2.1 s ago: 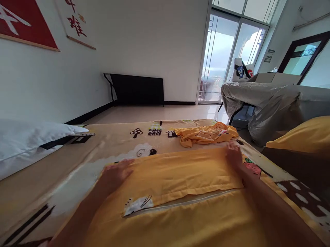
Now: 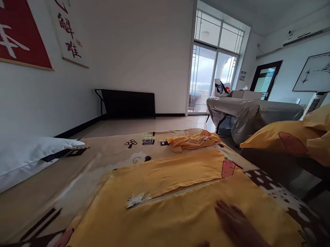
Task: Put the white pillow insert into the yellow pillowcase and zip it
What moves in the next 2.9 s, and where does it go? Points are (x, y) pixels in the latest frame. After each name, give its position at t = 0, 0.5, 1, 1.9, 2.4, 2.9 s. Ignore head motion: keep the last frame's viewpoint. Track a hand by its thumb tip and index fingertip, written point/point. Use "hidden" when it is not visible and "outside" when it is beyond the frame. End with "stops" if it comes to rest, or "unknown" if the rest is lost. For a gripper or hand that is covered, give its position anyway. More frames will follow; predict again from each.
right hand: (223, 224)/(215, 208) (227, 208)/(221, 190) (205, 209)/(197, 196) (195, 169)/(193, 165) (205, 166)/(203, 165) (175, 171)/(173, 167)

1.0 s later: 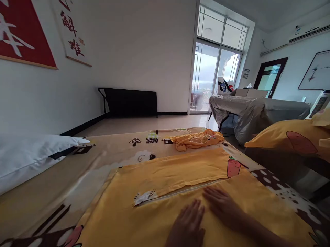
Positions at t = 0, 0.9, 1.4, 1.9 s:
left hand: (207, 237)/(207, 213) (130, 189)/(132, 182) (121, 195)/(122, 187) (115, 194)/(112, 188)
right hand: (211, 208)/(203, 195) (200, 168)/(197, 164) (210, 165)/(208, 164) (180, 169)/(178, 165)

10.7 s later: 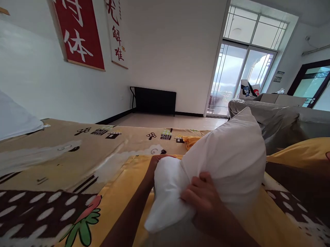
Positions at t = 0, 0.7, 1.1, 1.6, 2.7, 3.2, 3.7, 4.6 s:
white pillow insert: (217, 172) (204, 173) (205, 165) (209, 158) (196, 157) (193, 155) (202, 157) (209, 159)
right hand: (191, 199)/(187, 207) (172, 217)/(169, 209) (194, 185)/(189, 176) (201, 172)/(204, 167) (207, 191)/(196, 163) (197, 171)/(189, 166) (204, 177)/(199, 180) (189, 184)/(188, 160)

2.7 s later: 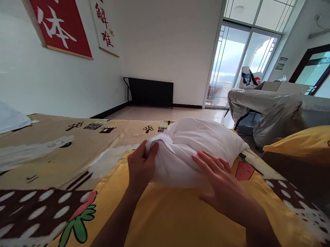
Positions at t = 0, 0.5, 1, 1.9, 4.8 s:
white pillow insert: (193, 151) (190, 149) (199, 150) (207, 153) (214, 175)
left hand: (156, 145)/(152, 155) (150, 142)/(147, 150) (163, 150)/(161, 157) (193, 184)/(201, 185) unknown
right hand: (205, 186)/(193, 157) (194, 164)/(186, 159) (202, 171)/(197, 174) (185, 180)/(184, 155) (167, 135)/(179, 139)

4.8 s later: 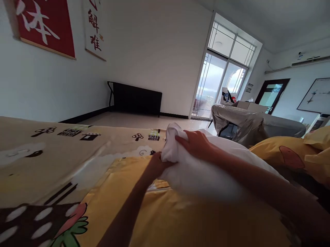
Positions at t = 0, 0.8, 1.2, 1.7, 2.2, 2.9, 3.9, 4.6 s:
white pillow insert: (211, 168) (197, 169) (203, 170) (232, 145) (235, 141) (253, 137) (207, 175) (209, 179)
yellow zippered pillowcase: (178, 213) (178, 213) (178, 213) (180, 209) (184, 210) (183, 210) (173, 218) (145, 218)
right hand: (175, 139)/(183, 143) (173, 157)/(170, 141) (183, 153)/(181, 146) (220, 113)/(223, 109) (228, 111)/(229, 104) (250, 101)/(254, 93) (173, 164)/(169, 158) (168, 202)/(166, 200)

